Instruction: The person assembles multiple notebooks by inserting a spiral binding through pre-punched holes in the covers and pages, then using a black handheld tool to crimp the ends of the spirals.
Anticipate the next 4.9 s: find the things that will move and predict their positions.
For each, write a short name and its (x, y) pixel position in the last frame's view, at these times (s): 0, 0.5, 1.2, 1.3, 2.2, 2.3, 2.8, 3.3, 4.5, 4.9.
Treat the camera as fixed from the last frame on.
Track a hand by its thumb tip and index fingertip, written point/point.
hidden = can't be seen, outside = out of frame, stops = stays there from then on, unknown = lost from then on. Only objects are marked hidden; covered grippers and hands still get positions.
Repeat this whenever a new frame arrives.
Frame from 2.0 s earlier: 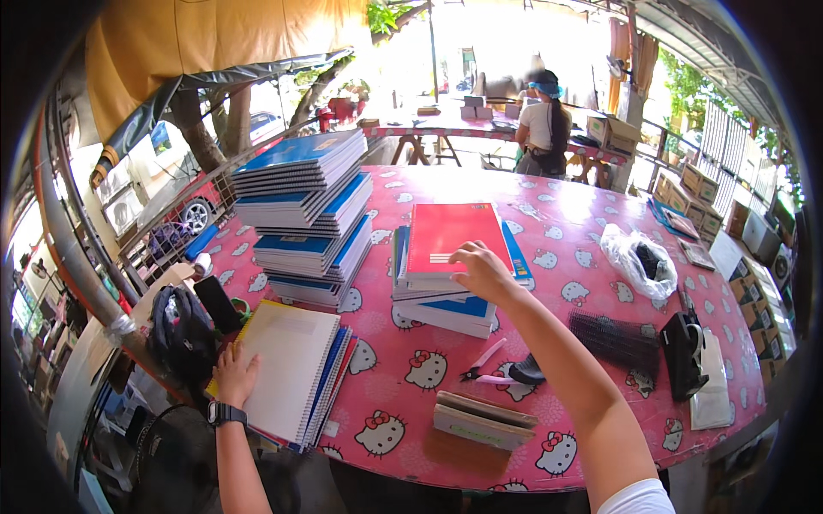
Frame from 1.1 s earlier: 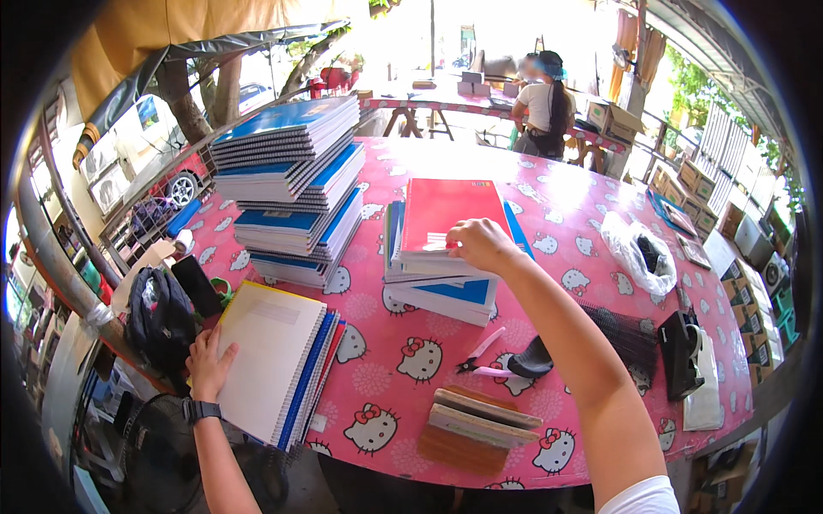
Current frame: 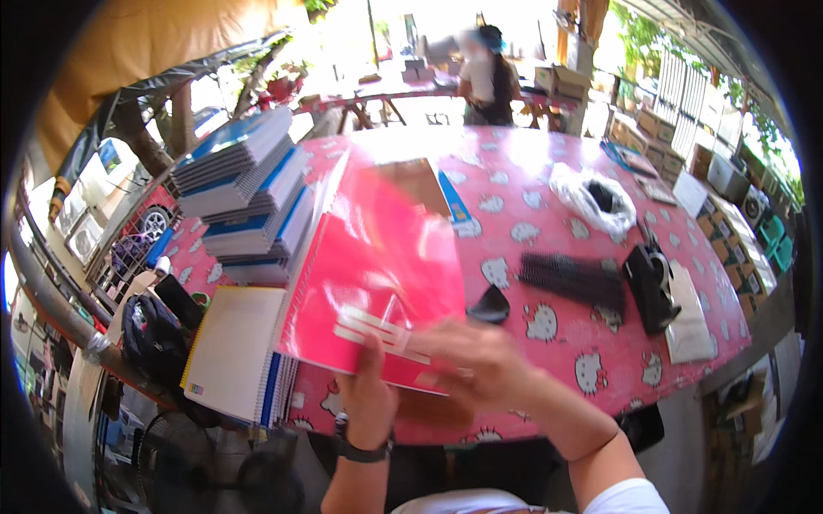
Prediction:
red notebook: (379, 283) (471, 362) (385, 352) (388, 344) (402, 338) (405, 335) (399, 335) (401, 341) (386, 342) (389, 343)
black handheld tool: (489, 307) (489, 307) (489, 307) (489, 307) (489, 307) (489, 307) (489, 307) (489, 307) (482, 306) (526, 332)
black spiral coil: hidden hidden hidden hidden (571, 310) (572, 312) (550, 303) (534, 352) (548, 377) (540, 370)
left hand: (384, 351)/(368, 327) (387, 346)/(378, 324) (315, 335)/(318, 313) (290, 318)/(304, 302) (503, 373)/(471, 338) (504, 366)/(473, 340) (491, 361)/(481, 334) (481, 364)/(488, 349) (501, 367)/(494, 353) (483, 369)/(471, 351)
right hand: (427, 372)/(418, 318) (524, 383)/(525, 362) (476, 398)/(467, 368) (508, 357)/(496, 339) (542, 309)/(548, 304) (542, 308)/(547, 304) (548, 316)/(533, 295) (521, 358)/(515, 340) (485, 323)/(486, 293) (575, 335)/(506, 335)

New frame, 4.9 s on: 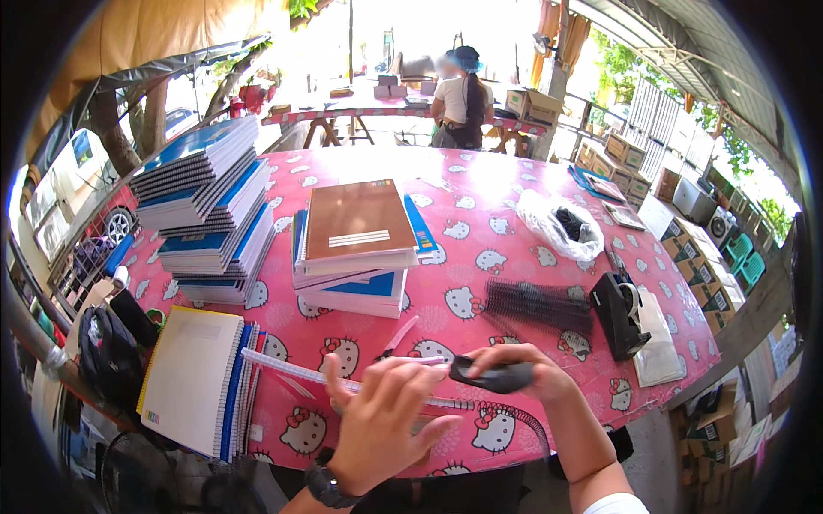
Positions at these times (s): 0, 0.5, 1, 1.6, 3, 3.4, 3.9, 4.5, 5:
red notebook: (347, 388) (355, 397) (358, 393) (373, 397) (375, 407) (378, 404) (396, 416) (447, 420) (421, 453)
black handheld tool: (492, 374) (508, 380) (483, 383) (424, 363) (384, 363) (407, 383) (381, 353) (426, 341) (447, 335)
black spiral coil: (508, 411) (511, 409) (495, 406) (470, 401) (426, 411) (449, 422) (432, 411) (462, 384) (455, 400)
left hand: (447, 411)/(434, 394) (448, 413)/(426, 402) (417, 407)/(392, 391) (396, 403)/(361, 365) (330, 376)/(315, 360) (350, 380)/(325, 344) (358, 384)/(330, 338) (413, 380)/(400, 351) (431, 391)/(417, 381)
right hand: (545, 377)/(470, 375) (537, 394)/(478, 380) (487, 392)/(445, 371) (431, 386)/(415, 364) (422, 383)/(392, 362) (429, 373)/(394, 351) (420, 370)/(389, 341) (432, 394)/(428, 350) (419, 407)/(445, 376)

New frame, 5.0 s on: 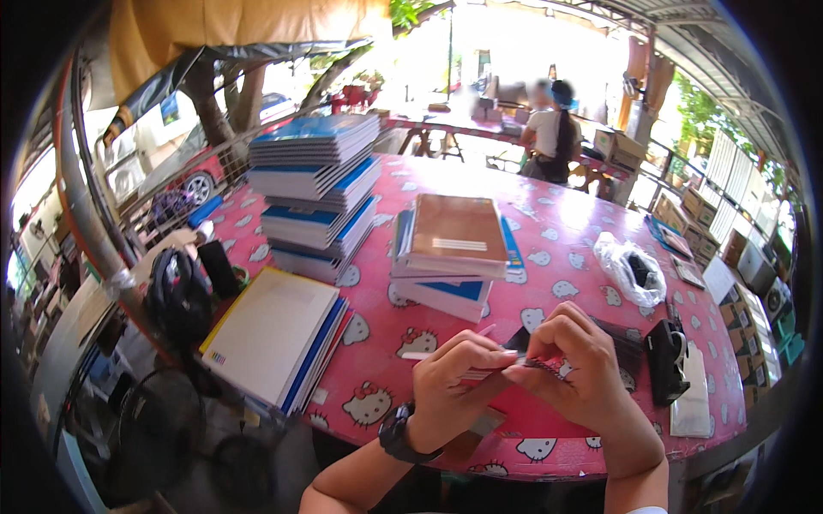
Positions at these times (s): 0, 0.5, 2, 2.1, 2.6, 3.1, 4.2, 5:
red notebook: (514, 398) (500, 382) (267, 332) stops
brown notebook: (457, 230) (457, 230) (457, 230) (457, 230) (459, 225) (477, 215) (480, 357) (414, 376)
black spiral coil: (540, 368) (520, 363) (310, 331) (306, 348) stops
left hand: (510, 372)/(504, 358) (488, 359)/(491, 343) (317, 355)/(301, 328) (369, 329)/(364, 311) (476, 263)/(478, 254) (457, 226)/(456, 219) (395, 352)/(371, 303) (333, 324)/(337, 302)
right hand: (505, 376)/(531, 353) (502, 376)/(510, 341) (522, 391)/(521, 387) (522, 391)/(521, 387) (513, 396)/(515, 390) (513, 391)/(512, 386) (533, 391)/(537, 374) (555, 368)/(561, 360)

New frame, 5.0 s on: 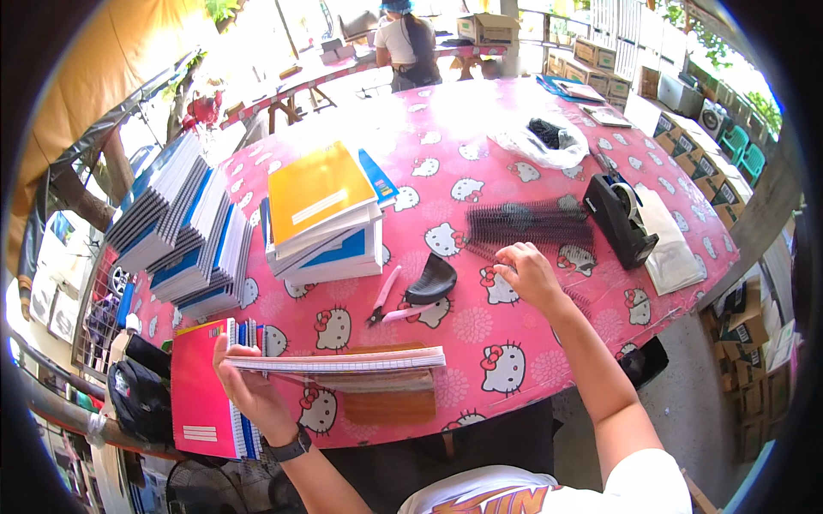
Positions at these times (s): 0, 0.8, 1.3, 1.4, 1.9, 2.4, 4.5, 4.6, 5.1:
brown notebook: (337, 365) (328, 353) (322, 359) (320, 361) (316, 373) (312, 373) (337, 378) (334, 374) (351, 376)
black handheld tool: (432, 280) (432, 280) (432, 280) (432, 280) (432, 280) (466, 266) (374, 314) (374, 324) (323, 358)
black spiral coil: (527, 272) (481, 337) (479, 330) (479, 340) (492, 377) (488, 364) (442, 350) (439, 350) (421, 370)
left hand: (229, 363)/(226, 338) (449, 350)/(418, 314) (418, 363)/(420, 353) (418, 364)/(420, 354) (434, 378)/(430, 360) (435, 370)/(423, 359) (322, 365)/(266, 342) (299, 358)/(236, 339) (269, 368)/(253, 350)
right hand: (493, 279)/(495, 267) (493, 344)/(463, 312) (473, 342)/(461, 329) (472, 345)/(458, 332) (444, 327)/(423, 294) (490, 300)/(460, 264) (397, 344)/(375, 314) (398, 349)/(369, 321) (369, 367)/(326, 352)

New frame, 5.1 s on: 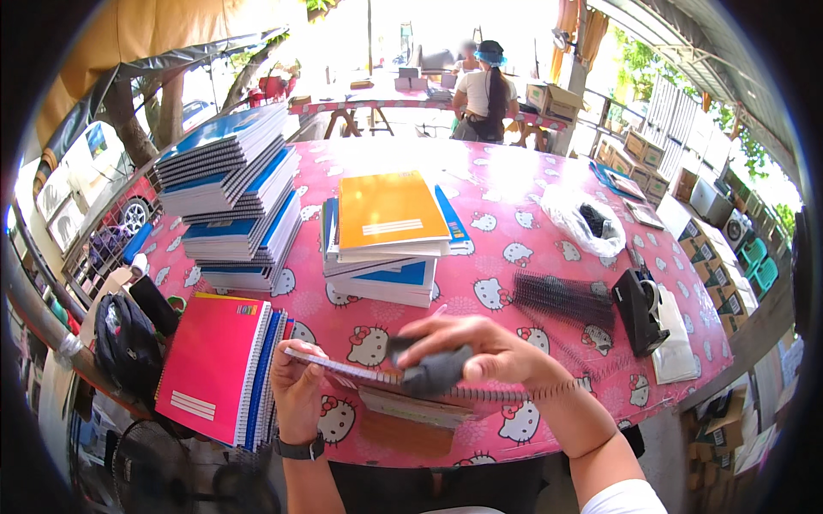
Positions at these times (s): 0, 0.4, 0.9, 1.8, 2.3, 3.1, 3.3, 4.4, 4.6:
brown notebook: (399, 392) (401, 396) (418, 392) (510, 392) (477, 399) (482, 395) (480, 396) (477, 399) (471, 404)
black handheld tool: (431, 365) (394, 335) (369, 350) (492, 324) stops
black spiral coil: (495, 394) (478, 399) (478, 388) (528, 372) (492, 389) (492, 369) (506, 373) (484, 354) (482, 359)
left hand: (321, 363)/(305, 340) (317, 360)/(298, 329) (305, 354)/(292, 327) (474, 363)/(472, 344) (446, 385)/(440, 370) (466, 367)/(462, 346) (466, 365)/(462, 345) (456, 344)/(454, 336) (452, 351)/(449, 342)
right hand: (468, 381)/(412, 361) (396, 348)/(385, 325) (385, 349)/(362, 339) (533, 402)/(536, 359) (486, 405)/(480, 364) (488, 388)/(491, 346) (490, 377)/(490, 342) (476, 349)/(484, 317) (466, 360)/(476, 327)

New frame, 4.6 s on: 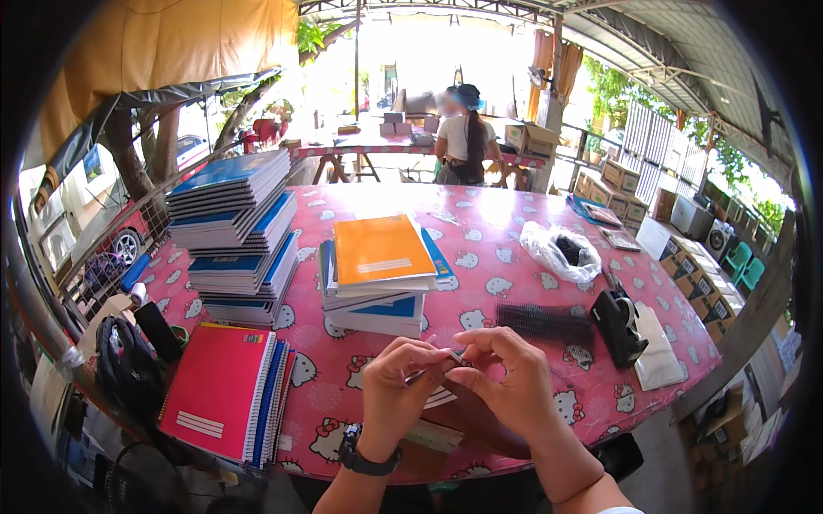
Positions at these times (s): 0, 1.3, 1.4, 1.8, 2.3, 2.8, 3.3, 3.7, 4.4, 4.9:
brown notebook: (463, 405) (489, 393) (488, 392) (480, 395) (478, 393) (473, 390) (478, 394) (468, 396) (449, 401) (451, 403)
black spiral coil: (469, 366) (508, 375) (506, 374) (508, 379) (500, 377) (497, 368) (494, 378) (490, 379) (481, 380) (482, 383)
left hand: (444, 363)/(441, 355) (401, 395)/(397, 385) (404, 393)/(398, 381) (403, 389)/(398, 381) (398, 390)/(391, 381) (400, 389)/(392, 375) (407, 403)/(400, 397) (410, 401)/(401, 394) (410, 395)/(400, 385) (413, 409)/(411, 403)
right hand: (456, 367)/(462, 339) (408, 397)/(411, 384) (412, 397)/(409, 380) (418, 387)/(416, 374) (407, 391)/(407, 380) (418, 383)/(416, 371) (425, 391)/(421, 377) (426, 392)/(419, 377) (424, 393)/(418, 380) (431, 393)/(425, 381)

